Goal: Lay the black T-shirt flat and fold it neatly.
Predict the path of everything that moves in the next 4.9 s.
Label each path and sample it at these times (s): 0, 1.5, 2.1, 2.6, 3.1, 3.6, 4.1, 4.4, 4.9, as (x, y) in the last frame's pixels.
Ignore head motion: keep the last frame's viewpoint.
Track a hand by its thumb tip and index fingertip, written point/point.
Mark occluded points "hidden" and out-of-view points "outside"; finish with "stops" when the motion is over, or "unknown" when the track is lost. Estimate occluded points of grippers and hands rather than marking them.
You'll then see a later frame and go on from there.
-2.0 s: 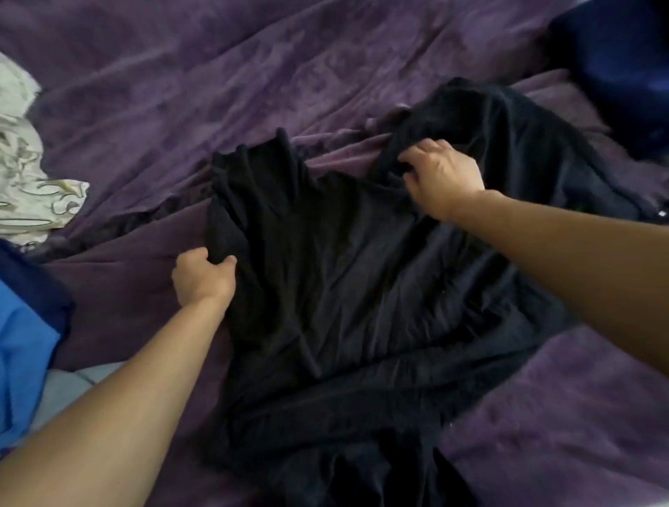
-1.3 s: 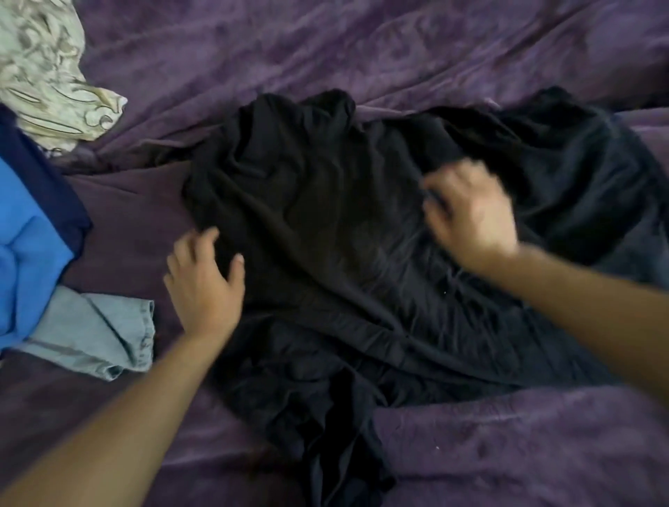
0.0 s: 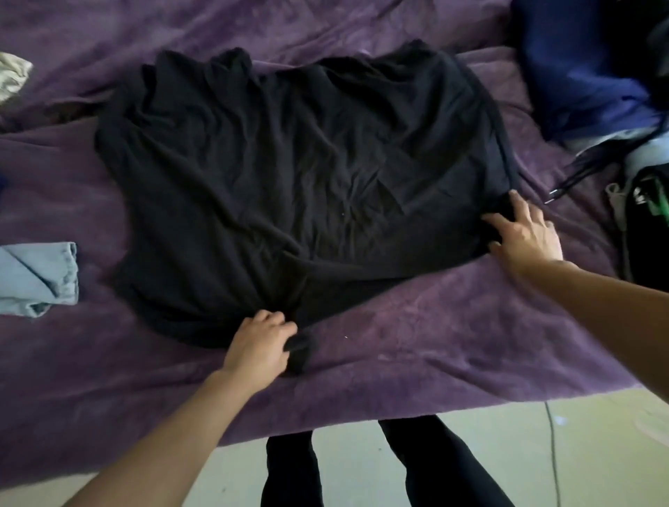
black T-shirt: (308, 188) (321, 157) (291, 155) (303, 166) (319, 150) (326, 191) (321, 199) (332, 202) (322, 196)
left hand: (291, 345)/(295, 329) (145, 230)/(140, 241) (131, 254)/(122, 259) (178, 52)/(163, 44) (171, 81)/(166, 64) (216, 218)/(213, 202) (207, 188)/(204, 147) (212, 205)/(198, 162) (345, 208)/(348, 182)
right hand: (494, 245)/(487, 217) (331, 207)/(338, 194) (220, 87)/(227, 69) (337, 104)/(343, 79) (420, 61)/(423, 59) (419, 177)/(418, 153) (390, 176)/(389, 138) (495, 173)/(515, 150) (478, 154)/(495, 157)

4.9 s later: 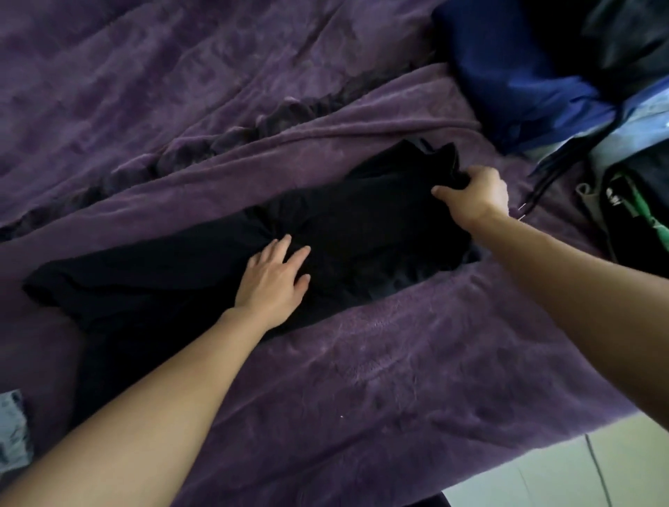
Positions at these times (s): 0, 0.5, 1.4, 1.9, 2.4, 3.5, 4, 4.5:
black T-shirt: (282, 261) (223, 286) (194, 298) (95, 333) (124, 336) (161, 484) outside outside
left hand: (307, 275)/(305, 243) (124, 288)/(115, 271) (120, 316)/(106, 293) outside (91, 295)/(90, 258) (116, 425)/(110, 401) outside outside
right hand: (434, 187)/(454, 185) (256, 303)/(257, 275) (274, 236)/(304, 213) (43, 362)/(56, 324) (130, 287)/(132, 244) (229, 472)/(271, 440) outside outside

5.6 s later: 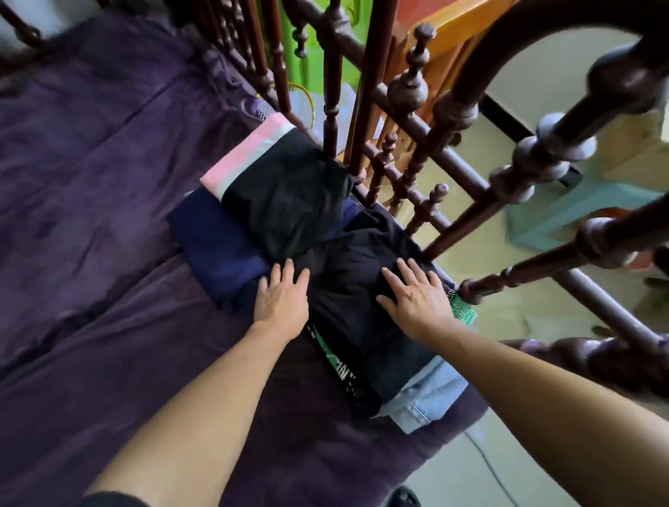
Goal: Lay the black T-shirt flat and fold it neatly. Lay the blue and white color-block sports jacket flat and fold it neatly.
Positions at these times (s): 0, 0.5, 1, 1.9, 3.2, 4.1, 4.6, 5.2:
black T-shirt: (371, 287) (349, 298) stops
left hand: (304, 294)/(304, 267) outside outside unknown
right hand: (378, 294)/(385, 265) outside/(335, 475) outside outside outside outside outside outside

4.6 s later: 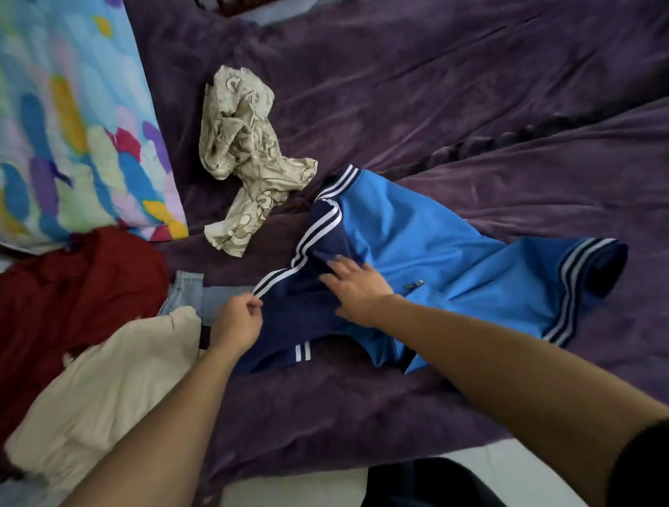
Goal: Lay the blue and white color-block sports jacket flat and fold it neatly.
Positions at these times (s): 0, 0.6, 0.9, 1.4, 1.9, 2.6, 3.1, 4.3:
blue color-block sports jacket: (418, 277) (450, 273) (475, 265) (477, 275) (507, 277) outside (662, 261) (638, 250)
left hand: (254, 308)/(261, 306) (303, 262)/(308, 262) (369, 215)/(360, 213) (414, 196)/(399, 198) (442, 228)/(423, 211) outside (599, 173)/(569, 160) (530, 297)/(520, 301)
right hand: (339, 308)/(327, 274) (553, 222)/(545, 211) (644, 218)/(640, 211) (494, 198)/(504, 193) (581, 217)/(604, 207) outside outside (562, 230)/(552, 223)

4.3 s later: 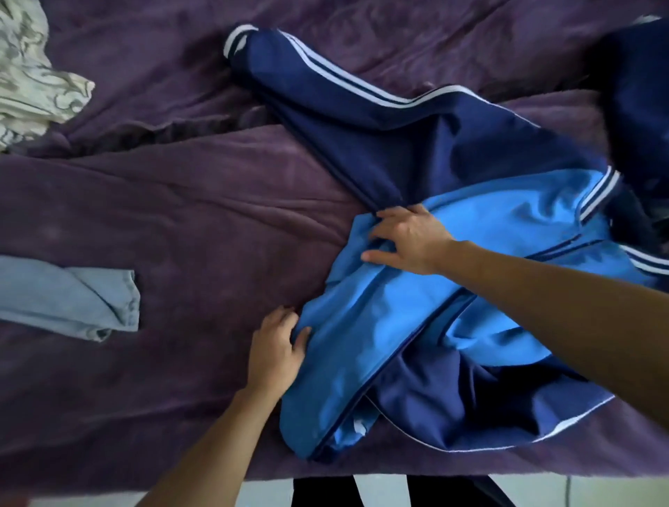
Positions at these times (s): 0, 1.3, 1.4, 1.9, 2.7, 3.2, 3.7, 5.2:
blue color-block sports jacket: (455, 287) (437, 275) (438, 274) (392, 253) (390, 251) (398, 212) (418, 230) (397, 311)
left hand: (308, 327)/(299, 329) (297, 213)/(287, 209) (305, 216)/(300, 211) (112, 128)/(112, 123) (271, 313)/(278, 275) (335, 339)/(330, 286) (343, 288)/(332, 307) (232, 468)/(215, 480)
right hand: (368, 251)/(373, 236) (433, 162)/(434, 126) (391, 201)/(389, 148) (335, 189)/(322, 178) (367, 409)/(372, 342) (516, 222)/(560, 184) (629, 282)/(667, 239) (339, 337)/(350, 338)

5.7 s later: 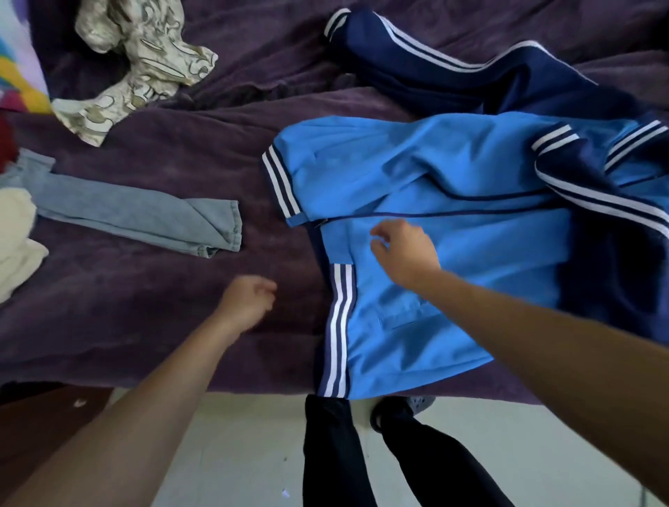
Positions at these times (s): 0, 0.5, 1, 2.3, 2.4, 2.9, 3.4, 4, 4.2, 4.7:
blue color-block sports jacket: (470, 220) (447, 222) (371, 178) (398, 201) (408, 195) (446, 187) (449, 190) (447, 176) (453, 174) (416, 185)
left hand: (270, 298)/(276, 289) (300, 163)/(291, 154) (240, 82)/(216, 64) (394, 217)/(391, 200) (420, 201)/(416, 185) (491, 250)/(489, 190) (490, 272)/(481, 232) (350, 252)/(348, 255) (226, 279)/(228, 280) (316, 266)/(290, 227)
right hand: (375, 240)/(374, 238) (353, 274)/(351, 242) (255, 208)/(270, 209) outside outside (596, 139)/(610, 138) (666, 137)/outside (571, 100)/(557, 92) (337, 192)/(317, 184) (538, 259)/(551, 226)

